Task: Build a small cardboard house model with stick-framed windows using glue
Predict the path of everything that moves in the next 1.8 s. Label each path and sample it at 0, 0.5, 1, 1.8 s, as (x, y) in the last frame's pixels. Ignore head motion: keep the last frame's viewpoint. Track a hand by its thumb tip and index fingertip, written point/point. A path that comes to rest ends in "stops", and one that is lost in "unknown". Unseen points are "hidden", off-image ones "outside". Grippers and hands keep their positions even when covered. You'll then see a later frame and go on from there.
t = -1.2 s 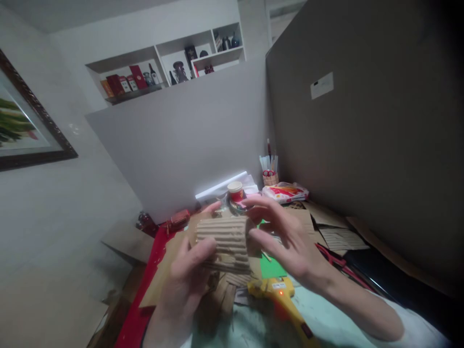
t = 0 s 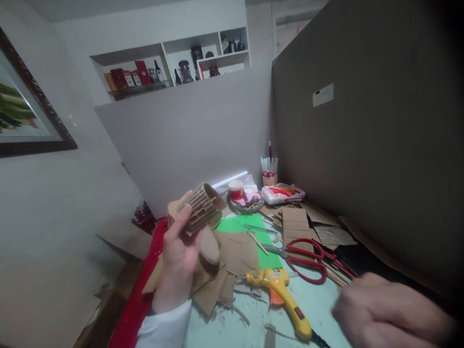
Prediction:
corrugated cardboard house model: (198, 210) (205, 211) (242, 231) (214, 216)
left hand: (189, 203)/(188, 200) (195, 204)/(195, 198) (235, 210)/(221, 191) (213, 212)/(207, 196)

